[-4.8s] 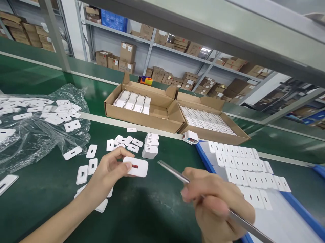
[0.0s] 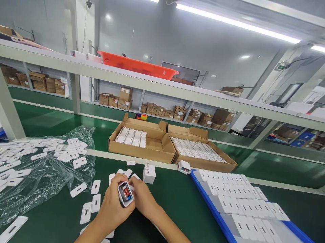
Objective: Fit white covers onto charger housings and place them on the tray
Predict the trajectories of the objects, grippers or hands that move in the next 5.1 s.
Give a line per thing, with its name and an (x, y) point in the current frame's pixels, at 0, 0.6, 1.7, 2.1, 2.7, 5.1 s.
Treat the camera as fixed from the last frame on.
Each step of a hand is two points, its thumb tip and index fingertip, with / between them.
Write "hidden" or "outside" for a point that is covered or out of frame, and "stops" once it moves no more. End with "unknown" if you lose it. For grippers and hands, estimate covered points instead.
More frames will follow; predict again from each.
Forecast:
white charger housing: (125, 194) (134, 205) (135, 208) (138, 209) (134, 205) (144, 217)
white slotted cover: hidden hidden (152, 196) (147, 194) (137, 199) (145, 227)
left hand: (127, 195)/(126, 182) (132, 207)/(136, 198) (137, 217)/(135, 198) (142, 205)/(146, 199) (143, 204)/(139, 203) (144, 216)/(144, 201)

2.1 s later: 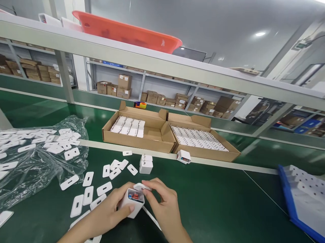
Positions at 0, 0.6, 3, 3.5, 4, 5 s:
white charger housing: (133, 202) (127, 198) (139, 211) (136, 203) (133, 196) (135, 190)
white slotted cover: (142, 187) (131, 193) (139, 222) (136, 210) (133, 200) (135, 196)
blue tray with white liner: hidden (301, 172) (301, 172) (312, 238) outside (249, 221)
left hand: (135, 200)/(141, 193) (136, 199)/(133, 197) (137, 212)/(139, 193) unknown
right hand: (143, 188)/(138, 184) (140, 196)/(131, 194) (157, 232)/(162, 204) unknown

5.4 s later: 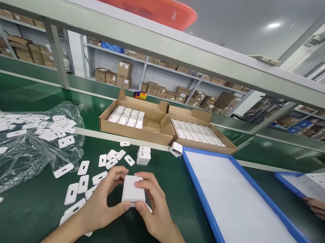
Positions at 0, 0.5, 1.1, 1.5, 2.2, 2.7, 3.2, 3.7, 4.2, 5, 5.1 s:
white charger housing: (134, 190) (135, 191) (121, 180) (175, 163) (192, 152) (188, 151) (192, 153) stops
white slotted cover: (133, 203) (135, 204) (128, 190) hidden hidden hidden hidden (195, 152) stops
white charger housing: (143, 159) (143, 159) (143, 159) (143, 159) (143, 159) (143, 159) (143, 159) (143, 159) (147, 153) (134, 176) (134, 176)
white slotted cover: (129, 160) (129, 160) (129, 160) (129, 160) (129, 160) (129, 160) (129, 160) (128, 162) (174, 173) (160, 171) (157, 178)
left hand: (129, 198)/(128, 175) (131, 201)/(135, 177) (122, 186)/(112, 174) (125, 195)/(132, 191) (124, 188)/(132, 186) (124, 186)/(130, 183) (118, 174)/(123, 172) (113, 165)/(119, 163) (149, 165)/(156, 161) (139, 184)/(140, 173) (138, 184)/(143, 173)
right hand: (136, 200)/(133, 187) (135, 203)/(133, 181) (124, 194)/(134, 181) (180, 170)/(184, 168) (191, 151)/(193, 151) (185, 155)/(188, 150) (174, 156)/(176, 149) (131, 171)/(129, 166) (176, 169)/(170, 165) (151, 165)/(153, 169) (145, 174)/(142, 169)

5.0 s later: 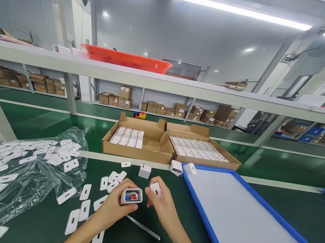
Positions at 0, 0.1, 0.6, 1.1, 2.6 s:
white slotted cover: (156, 190) (153, 198) (142, 214) (152, 197) (128, 200)
left hand: (136, 205)/(138, 193) (135, 205)/(140, 193) (125, 207)/(138, 197) (135, 207)/(139, 197) (129, 195)/(135, 196)
right hand: (147, 184)/(149, 188) (142, 194)/(139, 189) (135, 204)/(134, 206) (153, 198)/(147, 194) (135, 203)/(139, 184)

